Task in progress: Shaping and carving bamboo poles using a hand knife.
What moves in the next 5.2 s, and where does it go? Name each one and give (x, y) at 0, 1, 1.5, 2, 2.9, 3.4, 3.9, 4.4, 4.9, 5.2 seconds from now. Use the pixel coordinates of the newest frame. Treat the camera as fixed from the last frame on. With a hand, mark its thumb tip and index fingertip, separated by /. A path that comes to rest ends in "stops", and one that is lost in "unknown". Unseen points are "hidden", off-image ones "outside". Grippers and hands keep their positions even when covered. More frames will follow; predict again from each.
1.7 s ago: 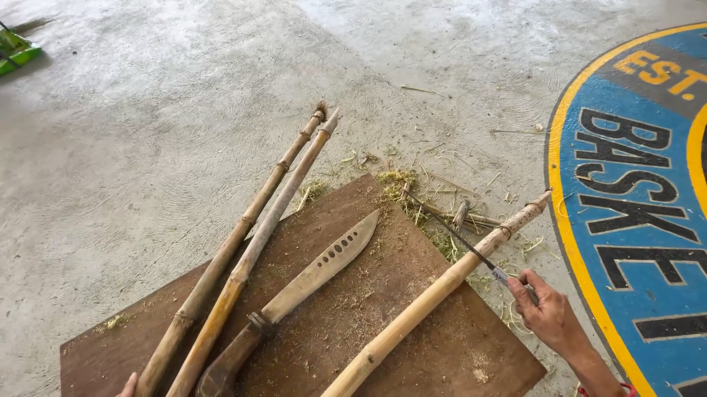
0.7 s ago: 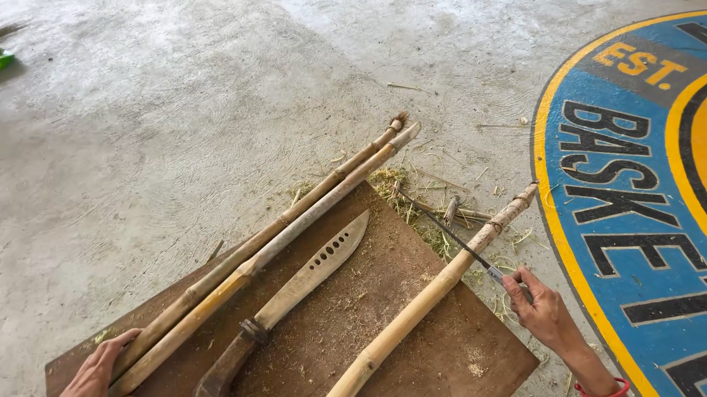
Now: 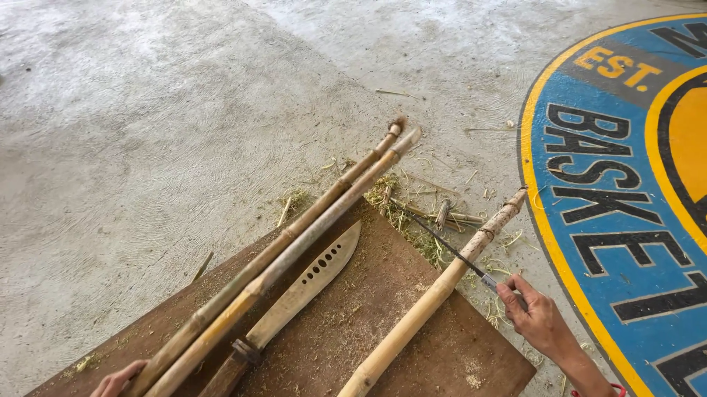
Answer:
thin hand saw with grey handle: (464, 260) (471, 259) (474, 259) (472, 254) (470, 250) (456, 260) (459, 270) (460, 268) (474, 236) (502, 295)
pale peeled bamboo pole: (420, 311) (420, 311) (420, 311) (420, 311) (407, 309) (399, 311) (414, 306) (414, 309) (418, 310) (416, 301)
left hand: (153, 382)/(144, 355) outside/(152, 335) (184, 368)/(168, 312) (251, 266)/(250, 253) (426, 301)/(423, 269) (403, 308)/(417, 273) (450, 285)/(436, 271) (453, 287)/(438, 278) (454, 289)/(440, 274) (456, 283)/(438, 269)
right hand: (501, 290)/(505, 305) (506, 287)/(509, 303) (506, 286)/(509, 301) (506, 279)/(512, 294) (499, 273)/(497, 282) (484, 283)/(486, 293) (486, 286)/(494, 293) (491, 290)/(493, 303) (506, 269)/(499, 278) (546, 330)/(544, 337)

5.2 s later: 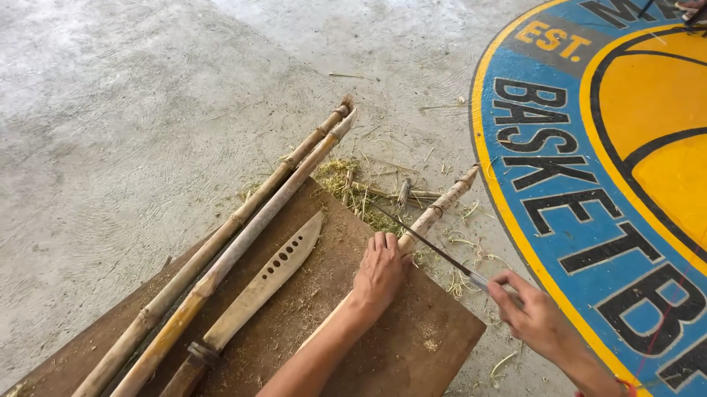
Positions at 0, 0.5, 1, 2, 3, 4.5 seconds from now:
thin hand saw with grey handle: (451, 261) (485, 288) (495, 284) (472, 274) (440, 254) (421, 237)
pale peeled bamboo pole: (371, 278) (368, 280) (364, 279) (365, 281) (374, 289) (358, 286)
left hand: (410, 255)/(392, 244) (404, 253)/(390, 243) (403, 256)/(385, 243) (399, 255)/(383, 250) (412, 258)/(394, 255) (383, 257)/(375, 246)
right hand: (490, 288)/(490, 296) (530, 317)/(532, 320) (556, 317)/(558, 320) (520, 302)/(522, 306) (476, 281)/(475, 286) (454, 260)/(452, 267)

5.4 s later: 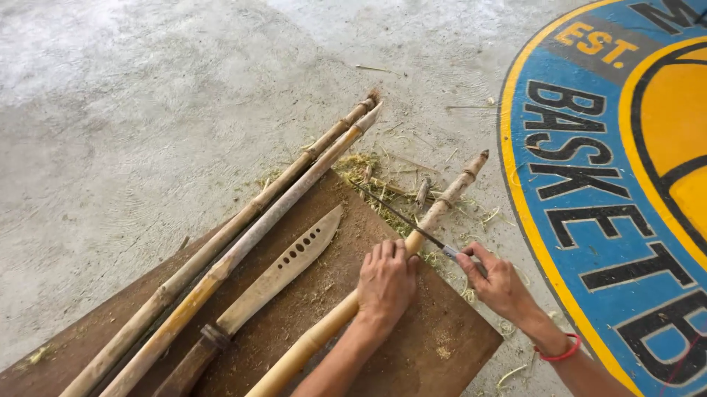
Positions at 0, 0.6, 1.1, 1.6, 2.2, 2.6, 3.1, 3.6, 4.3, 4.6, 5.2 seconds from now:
thin hand saw with grey handle: (429, 237) (431, 239) (432, 241) (454, 265) (488, 298) (457, 268) (470, 281) (456, 265) (453, 259) (448, 252) (442, 251)
pale peeled bamboo pole: (373, 285) (372, 281) (379, 279) (378, 280) (374, 278) (395, 297) (381, 280) stops
left hand: (414, 256)/(397, 240) (419, 251)/(401, 239) (420, 254)/(403, 243) (413, 255)/(399, 246) (418, 252)/(398, 250) (435, 271)/(415, 262) (418, 260)/(400, 256) (420, 257)/(403, 249) (418, 255)/(403, 250) (419, 252)/(404, 248) (416, 258)/(403, 252)
right hand: (463, 260)/(462, 266) (460, 260)/(462, 272) (461, 262)/(463, 268) (483, 284)/(485, 293) (533, 327)/(534, 341) (490, 290)/(488, 293) (510, 310)/(507, 324) (490, 291)/(486, 307) (488, 283)/(486, 297) (479, 276)/(482, 290) (469, 273)/(473, 289)

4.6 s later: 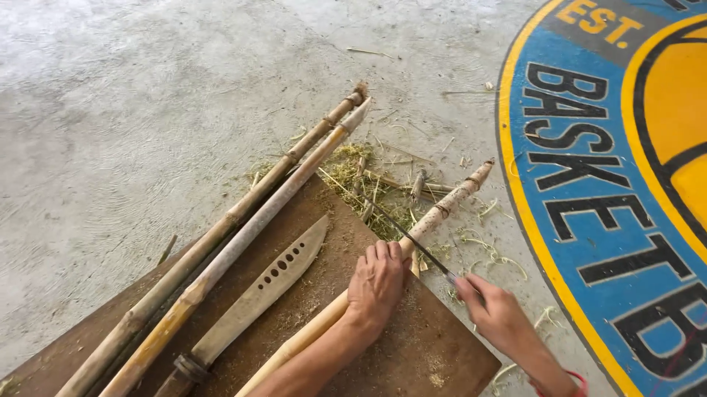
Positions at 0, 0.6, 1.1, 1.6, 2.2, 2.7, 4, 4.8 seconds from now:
thin hand saw with grey handle: (433, 259) (426, 259) (427, 254) (423, 249) (432, 258) (428, 252) (410, 269) (414, 284)
pale peeled bamboo pole: (365, 285) (364, 289) (369, 287) (367, 285) (369, 292) (361, 290) (336, 324) (321, 351)
left hand: (403, 259)/(387, 253) (399, 264)/(387, 257) (401, 262)/(389, 254) (402, 258)/(386, 253) (409, 269)/(387, 255) (395, 280)/(373, 268) (377, 300)/(362, 282) (389, 312)/(364, 293)
right hand: (465, 288)/(468, 299) (454, 284)/(459, 299) (458, 285)/(451, 294) (454, 275)/(456, 296) (460, 280)/(467, 281) (460, 274)/(467, 272) (430, 290)/(444, 286) (430, 295)/(440, 310)

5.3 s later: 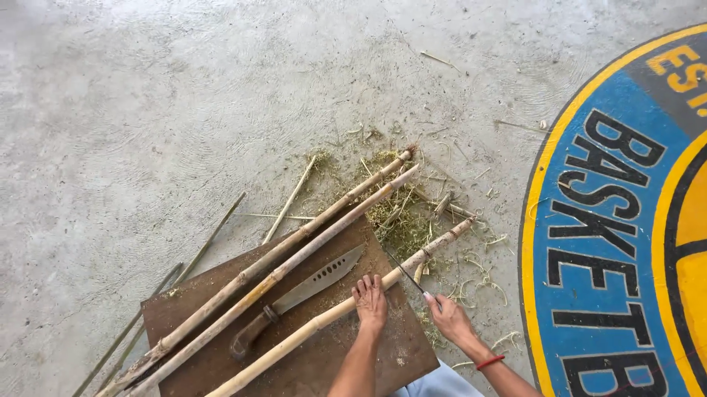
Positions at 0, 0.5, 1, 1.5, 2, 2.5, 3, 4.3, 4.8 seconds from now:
thin hand saw with grey handle: (414, 282) (412, 289) (422, 299) (421, 303) (421, 302) (422, 301) (409, 283) (407, 288) (415, 294)
left hand: (371, 294)/(375, 272) (367, 292)/(370, 277) (367, 297)/(372, 277) (376, 297)/(373, 280) (374, 296)/(373, 276) (367, 294)/(370, 275) (371, 296)/(373, 278) (383, 287)/(367, 275) (384, 287)/(376, 279)
right hand: (428, 295)/(435, 311) (426, 300)/(433, 316) (437, 313)/(444, 325) (435, 314)/(439, 320) (436, 316)/(442, 320) (437, 313)/(443, 327) (425, 303)/(432, 313) (421, 301)/(427, 312) (427, 301)/(434, 318)

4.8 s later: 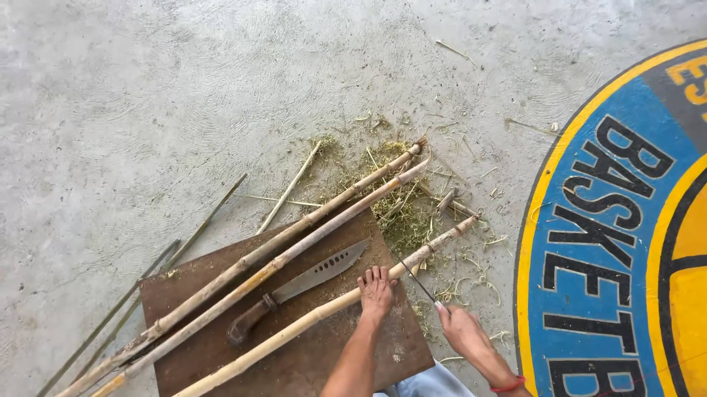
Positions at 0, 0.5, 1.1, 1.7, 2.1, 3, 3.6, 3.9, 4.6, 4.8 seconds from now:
thin hand saw with grey handle: (426, 291) (433, 298) (433, 289) (429, 300) (422, 305) (427, 310) (420, 308) (422, 309) (419, 303) (412, 296)
left hand: (393, 279)/(386, 270) (394, 281)/(385, 272) (394, 279)/(384, 267) (387, 272)/(383, 266) (378, 261)/(373, 266) (374, 259)/(370, 264) (373, 262)/(371, 269) stops
right hand: (438, 300)/(442, 317) (446, 308)/(452, 321) (450, 308)/(456, 321) (447, 320)/(453, 331) (434, 320)/(438, 328) (441, 328)/(444, 339) (434, 327)/(437, 340) (437, 326)/(442, 340) (433, 324)/(439, 338) (426, 313)/(431, 327)

